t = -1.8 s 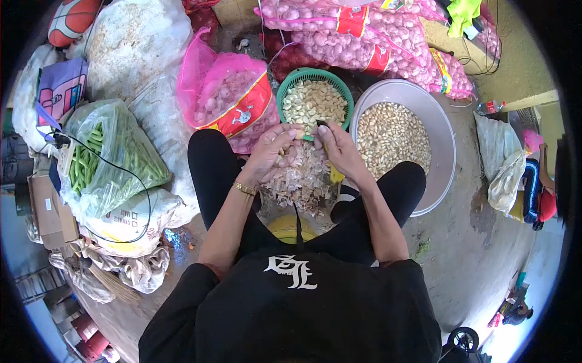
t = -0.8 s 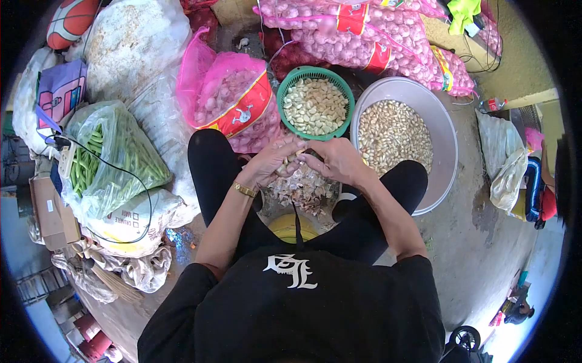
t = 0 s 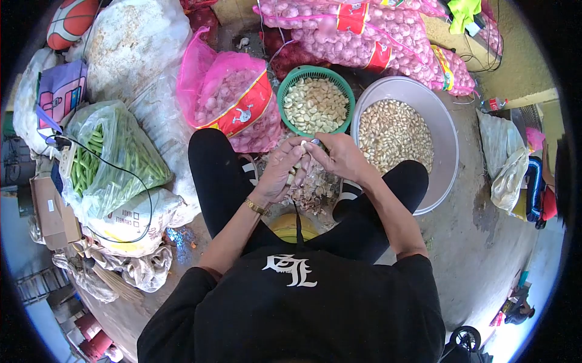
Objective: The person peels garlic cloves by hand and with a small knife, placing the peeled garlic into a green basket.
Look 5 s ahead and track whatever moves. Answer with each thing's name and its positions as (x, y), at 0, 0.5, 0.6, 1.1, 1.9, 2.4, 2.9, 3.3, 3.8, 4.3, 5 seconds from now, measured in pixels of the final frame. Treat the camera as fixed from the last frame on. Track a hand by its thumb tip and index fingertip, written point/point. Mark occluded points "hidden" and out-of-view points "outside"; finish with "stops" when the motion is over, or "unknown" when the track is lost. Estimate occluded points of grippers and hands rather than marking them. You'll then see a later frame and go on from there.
small yellow-green knife: (320, 145) (322, 164) (334, 174) (329, 164) (331, 161) (332, 156) (333, 157) (335, 164) (333, 165) (333, 173) (333, 173)
garlic clove: (305, 144) (301, 152) (290, 146) (280, 141) (297, 146) (305, 145) (306, 143) (305, 143) (304, 146) (304, 151) (307, 153)
handful of unpeeled garlic cloves: (291, 176) (293, 179) (286, 172) (271, 170) (270, 156) (282, 165) (281, 162) (278, 160) (288, 161) (268, 153) (277, 157)
left hand: (298, 146)/(309, 142) (296, 150)/(304, 152) (285, 143)/(294, 146) (269, 140)/(287, 133) (289, 151)/(296, 142) (302, 157)/(304, 142) (300, 154)/(302, 139) (301, 154)/(306, 142) (301, 156)/(299, 149) (285, 144)/(291, 146) (297, 151)/(299, 152)
right hand: (307, 147)/(314, 146) (309, 172)/(320, 164) (307, 183)/(318, 174) (311, 167)/(325, 160) (306, 151)/(301, 149) (308, 144)/(305, 148) (309, 143)/(306, 146) (309, 145)/(308, 144) (308, 148)/(307, 146) (311, 150)/(305, 144) (309, 156)/(306, 149)

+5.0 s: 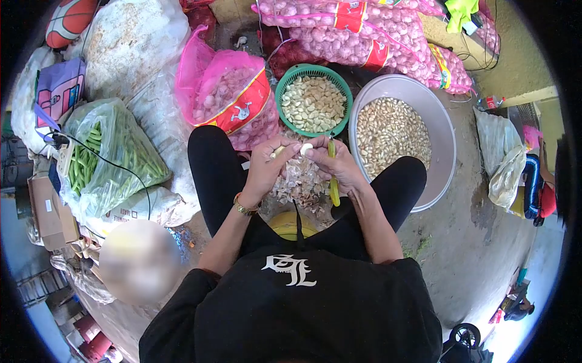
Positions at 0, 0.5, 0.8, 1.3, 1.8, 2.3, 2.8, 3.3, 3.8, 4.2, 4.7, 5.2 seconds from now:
small yellow-green knife: (333, 169) (338, 169) (333, 155) (320, 165) (319, 154) (333, 160) (331, 155) (328, 154) (325, 158) (323, 152) stops
garlic clove: hidden hidden hidden (268, 143) (285, 141) (285, 143) (287, 142) (295, 146) (300, 148) (305, 149) stops
handful of unpeeled garlic cloves: (276, 152) (269, 146) (268, 148) (260, 158) (274, 162) (273, 163) (274, 165) (279, 169) (287, 170) (290, 172) stops
left hand: (297, 147)/(299, 148) (282, 142)/(279, 144) (288, 146)/(284, 149) (263, 127)/(279, 133) (278, 130)/(292, 136) (277, 132)/(289, 135) (274, 133)/(287, 133) (284, 137)/(295, 142) (293, 137)/(302, 149) (298, 138)/(309, 147) (298, 140)/(311, 149) (298, 148)/(311, 147)
right hand: (309, 152)/(305, 145) (315, 148)/(311, 144) (306, 141)/(309, 133) (308, 165)/(313, 157) (294, 147)/(295, 142) (312, 139)/(311, 144) (306, 152)/(308, 145) (309, 145)/(308, 142) (304, 157)/(315, 148) (307, 159)/(322, 147) (306, 159)/(317, 150) (310, 154)/(322, 148)

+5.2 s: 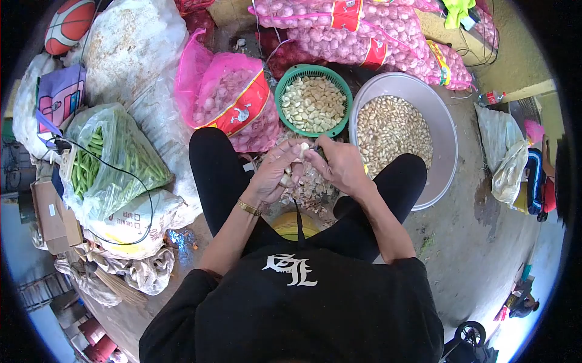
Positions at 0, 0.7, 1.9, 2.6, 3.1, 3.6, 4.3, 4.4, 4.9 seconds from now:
small yellow-green knife: (322, 151) (333, 169) (335, 156) (336, 151) (340, 157) (331, 168) (328, 159) stops
garlic clove: (305, 147) (287, 141) (305, 140) (302, 147) (296, 141) (294, 130) hidden hidden hidden
handful of unpeeled garlic cloves: (286, 176) (273, 169) (286, 168) (282, 155) (273, 151) (278, 158) (290, 165) (291, 168) (279, 180)
left hand: (295, 148)/(309, 147) (274, 140)/(287, 133) (299, 146)/(299, 132) (308, 154)/(306, 140) (299, 148)/(301, 132) (291, 132)/(297, 126) (290, 122)/(311, 134) (293, 125)/(310, 136) (293, 143)/(300, 141)
right hand: (308, 154)/(320, 147) (310, 173)/(327, 166) (312, 147)/(315, 146) (310, 150)/(315, 143) (316, 154)/(319, 151) (318, 172)/(321, 162) (309, 155)/(312, 144) (305, 156)/(307, 146) (305, 146)/(307, 141)

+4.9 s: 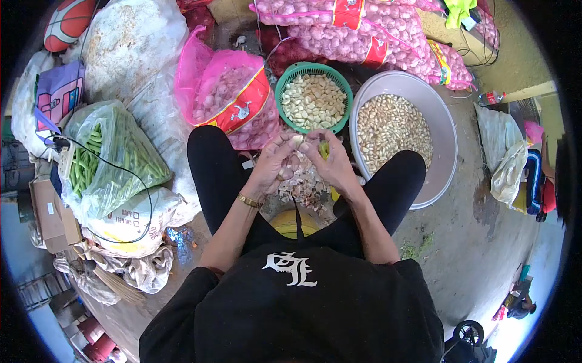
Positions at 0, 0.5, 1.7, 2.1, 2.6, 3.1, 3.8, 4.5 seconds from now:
small yellow-green knife: (326, 158) (321, 153) (342, 180) (341, 180) (332, 156) (328, 151) (326, 149) (323, 153)
garlic clove: (296, 141) (301, 143) (310, 149) (305, 145) (298, 144) (308, 152) (309, 144) (304, 146)
left hand: (294, 141)/(301, 138) (291, 139)/(303, 144) (307, 155)/(308, 146) (303, 154)/(305, 146) (301, 156)/(298, 140) (306, 163)/(310, 144) (302, 155)/(306, 141) (296, 150)/(310, 141)
right hand: (307, 144)/(308, 138) (305, 148)/(314, 139) (319, 139)/(315, 158) (309, 144)/(312, 161) (311, 154)/(320, 148) (312, 148)/(323, 148) (312, 150)/(324, 141) (308, 159)/(319, 155)

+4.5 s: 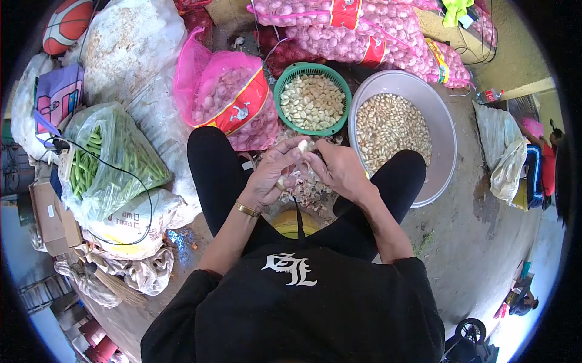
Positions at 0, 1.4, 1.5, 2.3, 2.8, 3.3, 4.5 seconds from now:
small yellow-green knife: (322, 152) (335, 158) (335, 162) (329, 163) (325, 153) stops
garlic clove: (303, 146) (305, 147) (303, 148) (289, 137) (294, 141) (297, 141) (296, 148)
handful of unpeeled garlic cloves: (280, 184) (281, 183) (282, 181) (271, 176) (280, 179) hidden (277, 182)
left hand: (295, 150)/(309, 141) (293, 148)/(302, 147) (290, 146)/(301, 145) (279, 141)/(292, 131) (286, 144)/(293, 133) (296, 146)/(302, 134) (289, 146)/(301, 141)
right hand: (307, 159)/(318, 155) (304, 160)/(319, 152) (303, 166)/(319, 156) (315, 165)/(325, 156) (304, 146)/(301, 140) (305, 143)/(303, 139) (307, 147)/(307, 140)

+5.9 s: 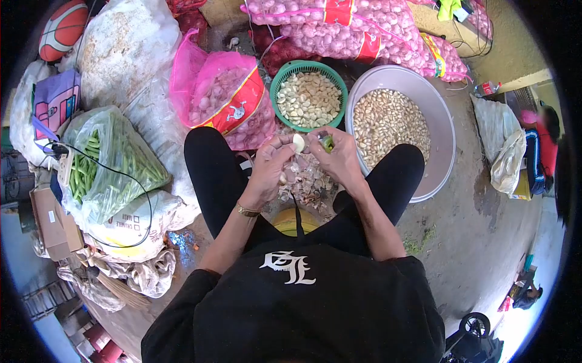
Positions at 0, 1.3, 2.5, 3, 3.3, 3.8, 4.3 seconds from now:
small yellow-green knife: (327, 144) (329, 171) (338, 166) (321, 175) (324, 148) (315, 155) (323, 153)
garlic clove: (298, 142) (289, 138) (314, 136) (294, 136) (296, 145) (293, 154) (287, 158)
left hand: (295, 145)/(301, 139) (285, 143)/(294, 137) (301, 163)/(298, 147) (293, 141)/(299, 134) (294, 146)/(303, 143) (287, 149)/(298, 152) (284, 150)/(291, 166)
right hand: (310, 142)/(312, 139) (314, 166)/(317, 151) (319, 137)/(316, 132) (310, 139)/(305, 137) (304, 143)/(299, 134) (307, 155)/(301, 142) (306, 143)/(301, 144)

